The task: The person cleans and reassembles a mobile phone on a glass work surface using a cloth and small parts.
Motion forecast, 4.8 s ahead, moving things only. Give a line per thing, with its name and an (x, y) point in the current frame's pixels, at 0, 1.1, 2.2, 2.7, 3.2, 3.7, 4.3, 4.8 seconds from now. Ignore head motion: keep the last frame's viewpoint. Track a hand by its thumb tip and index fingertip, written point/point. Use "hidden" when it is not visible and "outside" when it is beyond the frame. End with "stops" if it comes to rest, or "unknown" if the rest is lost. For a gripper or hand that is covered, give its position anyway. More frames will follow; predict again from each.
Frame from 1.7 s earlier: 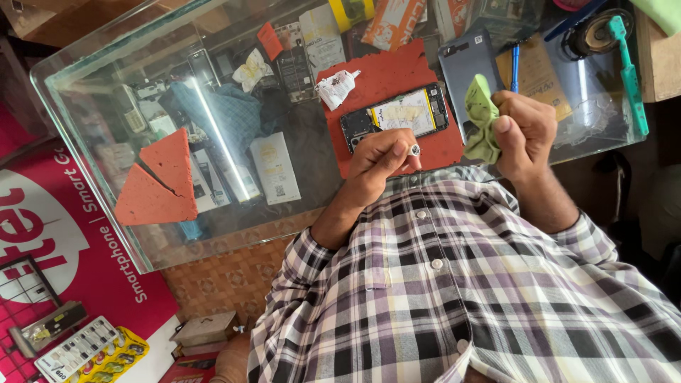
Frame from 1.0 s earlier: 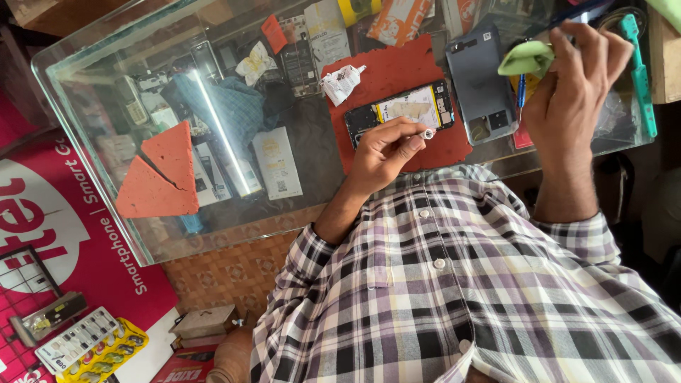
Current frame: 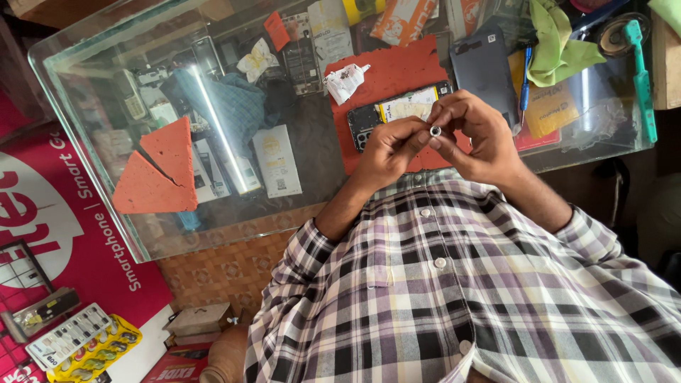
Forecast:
small white nozzle cap: (435, 131) (486, 62) (486, 62) (485, 62) (476, 103) (475, 122) (450, 120) (428, 122)
white and black glue tube: (346, 82) (417, 147) (410, 122) (381, 109) (420, 115) (429, 135) (410, 132) (394, 135)
left hand: (429, 134)/(433, 140) (418, 156)/(420, 121) (419, 131)/(419, 105) (402, 110)/(392, 87) (429, 127)/(421, 88) (444, 143)/(437, 99) (438, 138)/(423, 100) (415, 134)/(404, 100)
right hand: (433, 139)/(441, 124) (422, 150)/(427, 119) (438, 131)/(428, 111) (491, 69)/(497, 54) (477, 101)/(482, 93) (477, 117)/(471, 111) (454, 118)/(449, 115) (439, 121)/(432, 118)

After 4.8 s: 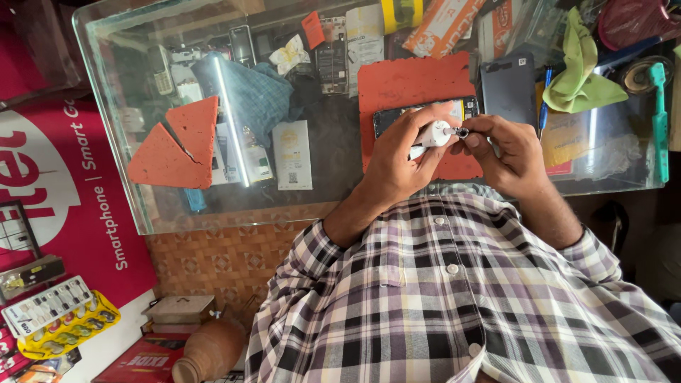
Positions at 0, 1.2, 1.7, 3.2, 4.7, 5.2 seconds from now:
small white nozzle cap: (463, 132) (459, 130) (459, 131) (455, 135) (464, 134) (519, 115)
white and black glue tube: (431, 137) (430, 133) (426, 128) (430, 137) (412, 134) (378, 85)
left hand: (449, 141)/(447, 106) (443, 137)/(443, 102) (445, 133)/(434, 98) (447, 149)/(429, 116) (429, 139)/(403, 134) (397, 83)/(384, 66)
right hand: (471, 134)/(464, 130) (466, 133)/(458, 126) (467, 132)/(460, 125) (458, 141)/(459, 132) (467, 133)/(466, 129) (512, 122)/(517, 108)

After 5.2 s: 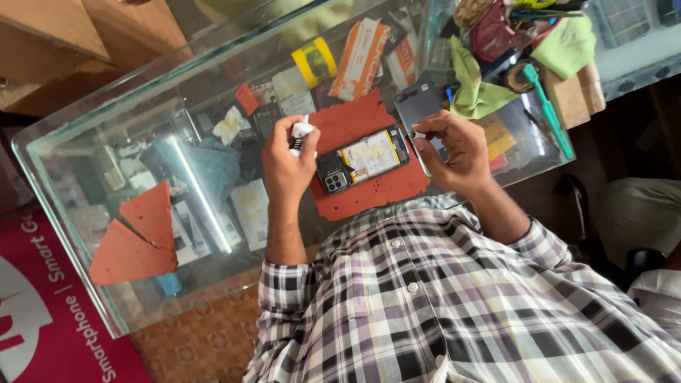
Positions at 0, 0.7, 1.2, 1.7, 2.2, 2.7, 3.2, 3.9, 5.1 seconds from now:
small white nozzle cap: (418, 135) (401, 136) (383, 168) (381, 178) (383, 191) (384, 191) (385, 191) (386, 191) (396, 206)
white and black glue tube: (299, 135) (283, 146) stops
left hand: (317, 128)/(301, 117) (281, 145)/(266, 128) (368, 178)/(363, 163) (377, 185)/(365, 188) (370, 195)/(363, 201) (371, 195)/(364, 202) (373, 194)/(367, 202) (373, 196)/(363, 208) (390, 212)/(372, 219)
right hand: (419, 140)/(419, 128) (410, 140)/(401, 132) (392, 164)/(382, 162) (388, 178)/(386, 173) (388, 192)/(384, 188) (389, 188)/(383, 183) (392, 189)/(388, 183) (393, 188)/(388, 184) (394, 205)/(400, 200)

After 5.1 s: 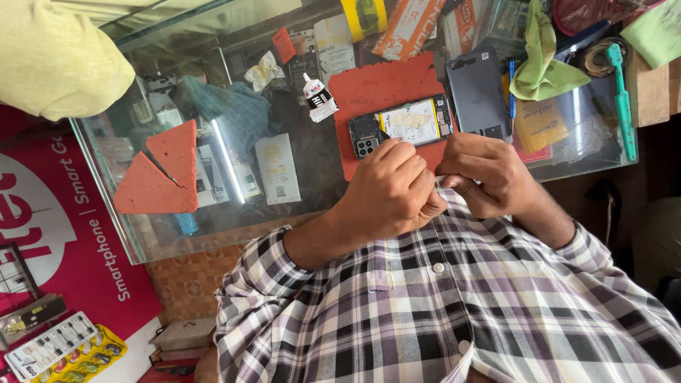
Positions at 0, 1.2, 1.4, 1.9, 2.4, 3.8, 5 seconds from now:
small white nozzle cap: (441, 180) (458, 169) (456, 171) (453, 167) (448, 155) (452, 162) (434, 155)
left hand: (433, 185)/(413, 190) (446, 176)/(447, 160) (440, 169)/(441, 165) (439, 166)/(434, 164) (454, 162)/(460, 139) (438, 166)/(451, 147) (435, 161)/(431, 153)
right hand: (438, 179)/(445, 175) (458, 170)/(467, 166) (458, 170)/(461, 169) (459, 171)/(461, 166) (455, 150)/(447, 150) (466, 150)/(469, 147) (445, 155)/(445, 153)

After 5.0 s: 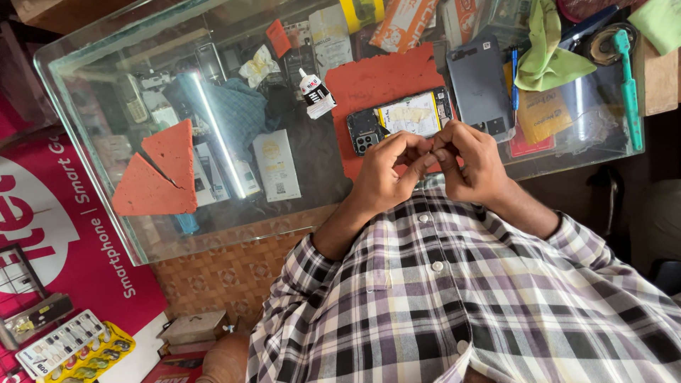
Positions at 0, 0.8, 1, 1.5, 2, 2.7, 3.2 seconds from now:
blue-handled cutting pliers: (587, 26) (587, 26) (587, 26) (587, 26) (676, 14) (615, 95) (474, 150)
left hand: (433, 158)/(428, 150) (429, 162)/(427, 167) (428, 164)/(430, 171) (420, 153)/(423, 168) (410, 145)/(417, 158) (427, 149)/(429, 152) (423, 145)/(423, 141)
right hand: (442, 151)/(443, 149) (445, 160)/(442, 158) (450, 162)/(442, 160) (472, 143)/(468, 140) (652, 16)/(661, 11) (646, 92)/(621, 87) (444, 169)/(472, 140)

